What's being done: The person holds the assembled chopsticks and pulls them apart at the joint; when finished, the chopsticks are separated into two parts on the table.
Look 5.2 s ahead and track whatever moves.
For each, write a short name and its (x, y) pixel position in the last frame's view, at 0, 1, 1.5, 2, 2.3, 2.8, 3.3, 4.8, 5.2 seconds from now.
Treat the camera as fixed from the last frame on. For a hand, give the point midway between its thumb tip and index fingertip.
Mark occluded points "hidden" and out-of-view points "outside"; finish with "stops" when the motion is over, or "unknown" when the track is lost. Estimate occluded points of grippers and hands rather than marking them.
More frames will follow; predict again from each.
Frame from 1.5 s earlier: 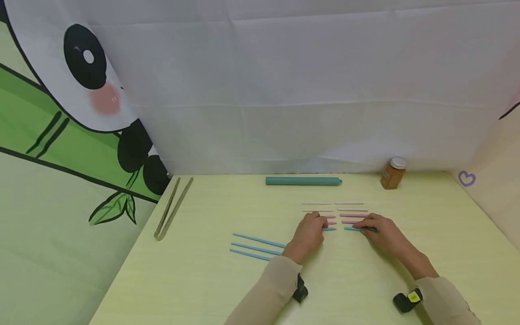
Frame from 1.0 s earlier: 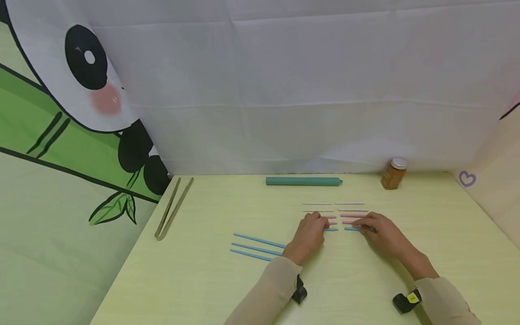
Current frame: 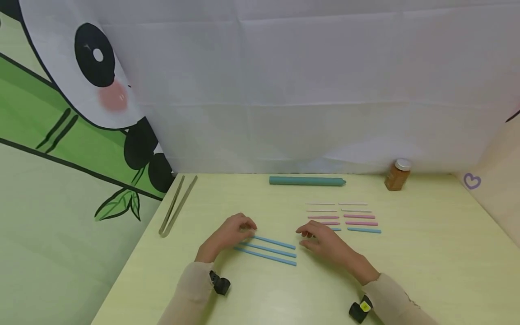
blue chopstick tip half: (254, 237) (262, 232) (267, 231) (234, 218) (255, 221) (312, 235) (328, 238) (332, 242) (332, 242)
blue chopstick handle half: (281, 244) (292, 233) (295, 234) (328, 229) (342, 229) (372, 237) (367, 239) stops
left hand: (249, 230) (266, 232) (270, 231) (239, 218) (257, 222) (307, 232) (318, 235) (247, 241) (247, 244)
right hand: (291, 237) (281, 234) (281, 234) (311, 230) (326, 229) (359, 236) (356, 238) (287, 250) (281, 253)

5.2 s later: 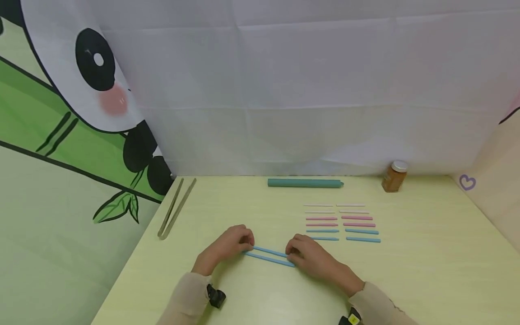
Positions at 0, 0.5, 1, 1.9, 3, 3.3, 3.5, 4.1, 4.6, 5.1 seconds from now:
blue chopstick tip half: (250, 247) (256, 240) (268, 237) (230, 221) (320, 254) (323, 254) (323, 253) (321, 260) stops
blue chopstick handle half: (280, 255) (286, 244) (296, 241) (344, 232) (365, 255) (365, 255) (364, 255) (362, 257) stops
left hand: (246, 246) (254, 240) (272, 240) (232, 222) (317, 249) (319, 249) (320, 249) (302, 242) (261, 244) (245, 259)
right hand: (279, 255) (283, 244) (281, 242) (326, 232) (354, 252) (353, 253) (352, 253) (328, 247) (294, 252) (274, 267)

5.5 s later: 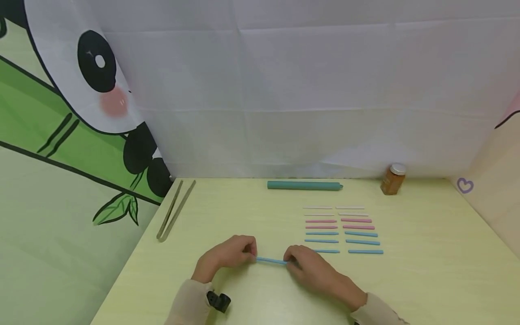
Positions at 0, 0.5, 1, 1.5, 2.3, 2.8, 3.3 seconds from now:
blue chopstick tip half: (253, 258) (265, 249) (269, 246) (271, 245) (248, 239) (235, 236) hidden
blue chopstick handle half: (283, 263) (294, 253) (297, 251) (298, 251) (309, 250) (353, 244) hidden
left hand: (249, 256) (268, 250) (270, 248) (274, 247) unknown
right hand: (279, 262) (278, 253) (282, 251) (286, 252) (300, 248) (338, 243) unknown

